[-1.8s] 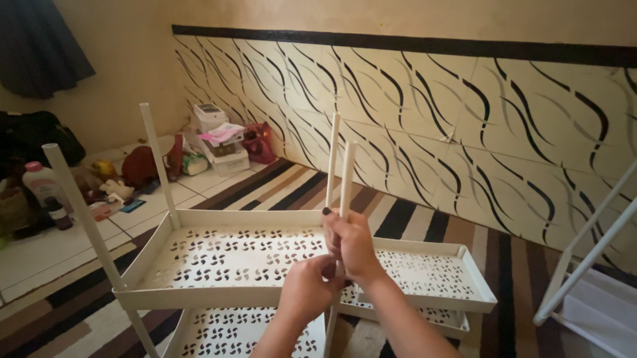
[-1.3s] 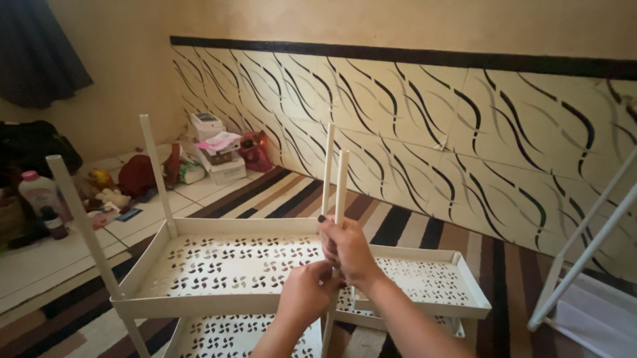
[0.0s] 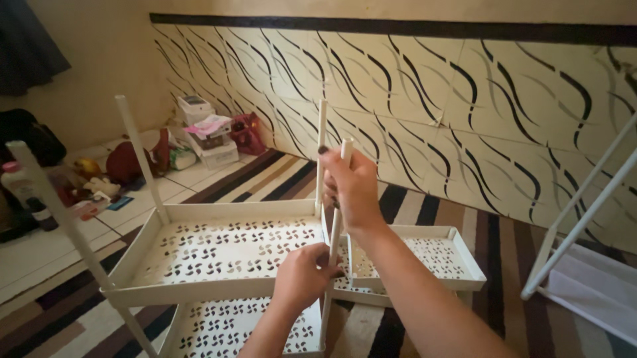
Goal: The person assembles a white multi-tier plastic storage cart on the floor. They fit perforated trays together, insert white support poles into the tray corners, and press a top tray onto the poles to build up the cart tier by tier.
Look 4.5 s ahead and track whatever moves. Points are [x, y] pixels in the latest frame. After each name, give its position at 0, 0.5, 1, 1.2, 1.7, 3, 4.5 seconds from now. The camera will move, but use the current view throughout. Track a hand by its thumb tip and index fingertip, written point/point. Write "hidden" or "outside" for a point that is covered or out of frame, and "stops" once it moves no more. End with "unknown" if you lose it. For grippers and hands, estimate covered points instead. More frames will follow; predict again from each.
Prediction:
right hand: [324, 156]/[331, 171] [331, 152]/[346, 176] [328, 153]/[330, 174] [325, 154]/[333, 176] [330, 160]/[339, 174] [338, 139]/[350, 161] [332, 156]/[349, 179]

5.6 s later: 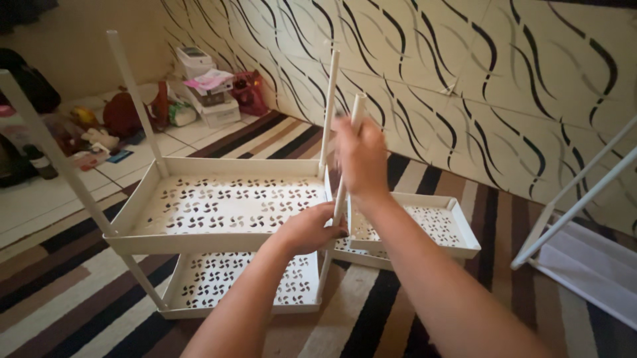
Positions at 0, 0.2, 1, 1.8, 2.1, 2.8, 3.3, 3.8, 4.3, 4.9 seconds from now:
white support pole: [347, 165] [345, 166] [345, 168] [347, 168] [346, 168] [346, 167] [344, 178] [348, 174] stops
left hand: [345, 233]/[343, 225] [342, 235]/[341, 228] [342, 237]/[342, 229] [343, 236]/[342, 230] [345, 235]/[343, 226] [338, 248]/[347, 236] [341, 250]/[343, 238] [342, 233]/[348, 233] stops
right hand: [341, 117]/[341, 129] [356, 71]/[342, 101] [354, 90]/[355, 124] [362, 85]/[368, 126] [356, 85]/[351, 126] [358, 76]/[367, 106] [347, 105]/[346, 138] [349, 115]/[350, 148] [363, 82]/[350, 123] [361, 88]/[358, 125]

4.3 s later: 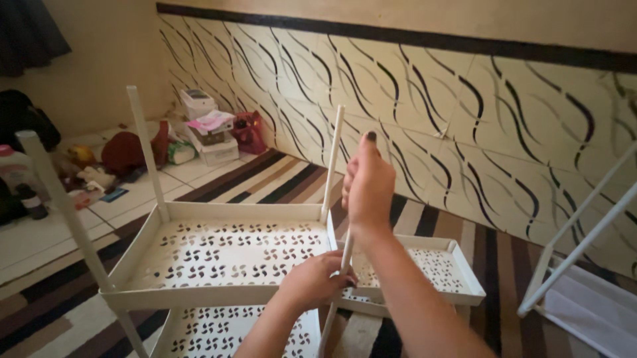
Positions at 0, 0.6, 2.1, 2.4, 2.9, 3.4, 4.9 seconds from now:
white support pole: [353, 219] [357, 224] [360, 221] [356, 220] [356, 219] [355, 218] [368, 209]
right hand: [371, 136]/[359, 174] [369, 141]/[367, 176] [345, 195]/[357, 214] [359, 134]/[351, 155] [323, 98]/[318, 75] [321, 80]/[310, 63] [389, 258]/[386, 255]

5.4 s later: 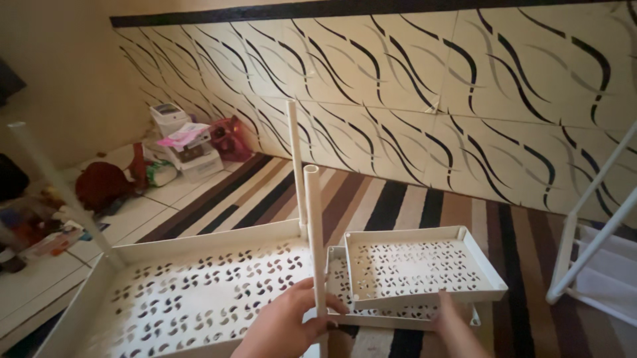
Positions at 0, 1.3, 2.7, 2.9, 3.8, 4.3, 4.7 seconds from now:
white perforated plastic tray: [420, 266] [441, 242] hidden hidden hidden outside outside
left hand: [325, 329]/[342, 311] [335, 312]/[343, 305] [238, 61]/[193, 71] [187, 37]/[129, 52] outside/[18, 91] [3, 134]/[46, 145] outside/[51, 155]
right hand: [443, 287]/[444, 289] [455, 243]/[451, 252] [370, 18]/[353, 45] [330, 34]/[317, 60] [351, 97]/[379, 48] [335, 180]/[324, 110] [309, 180]/[323, 97]

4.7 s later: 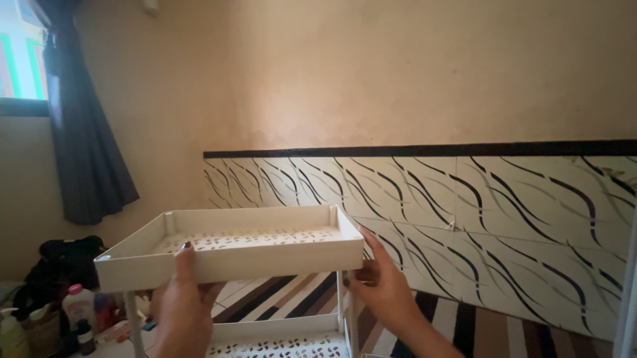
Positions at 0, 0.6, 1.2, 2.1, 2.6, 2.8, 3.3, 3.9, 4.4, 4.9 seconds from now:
left hand: [184, 253]/[196, 256] [178, 252]/[190, 253] [179, 251]/[188, 257] [231, 253]/[211, 263] [244, 248]/[205, 261] [250, 252]/[209, 263] [248, 256]/[210, 263] [247, 257]/[211, 263] [247, 255]/[213, 264] [249, 257]/[216, 265]
right hand: [350, 281]/[360, 227] [344, 287]/[355, 229] [347, 285]/[355, 227] [350, 284]/[358, 243] [358, 126]/[372, 158] [354, 175]/[373, 200] [353, 167]/[373, 195] [369, 143]/[389, 175] [349, 165]/[371, 192] [348, 176]/[371, 199]

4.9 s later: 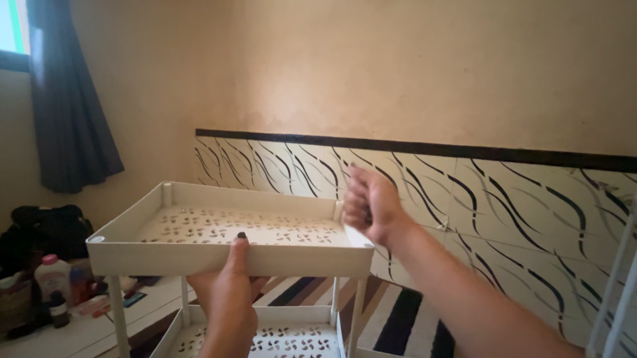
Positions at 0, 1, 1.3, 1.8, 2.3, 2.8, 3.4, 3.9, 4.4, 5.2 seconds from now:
right hand: [353, 165]/[376, 191] [350, 180]/[371, 206] [361, 140]/[380, 175] [358, 156]/[377, 186] [352, 174]/[373, 203] [355, 178]/[376, 207] [351, 163]/[372, 190] [351, 168]/[364, 197] [316, 211]/[316, 177] [311, 222]/[310, 185]

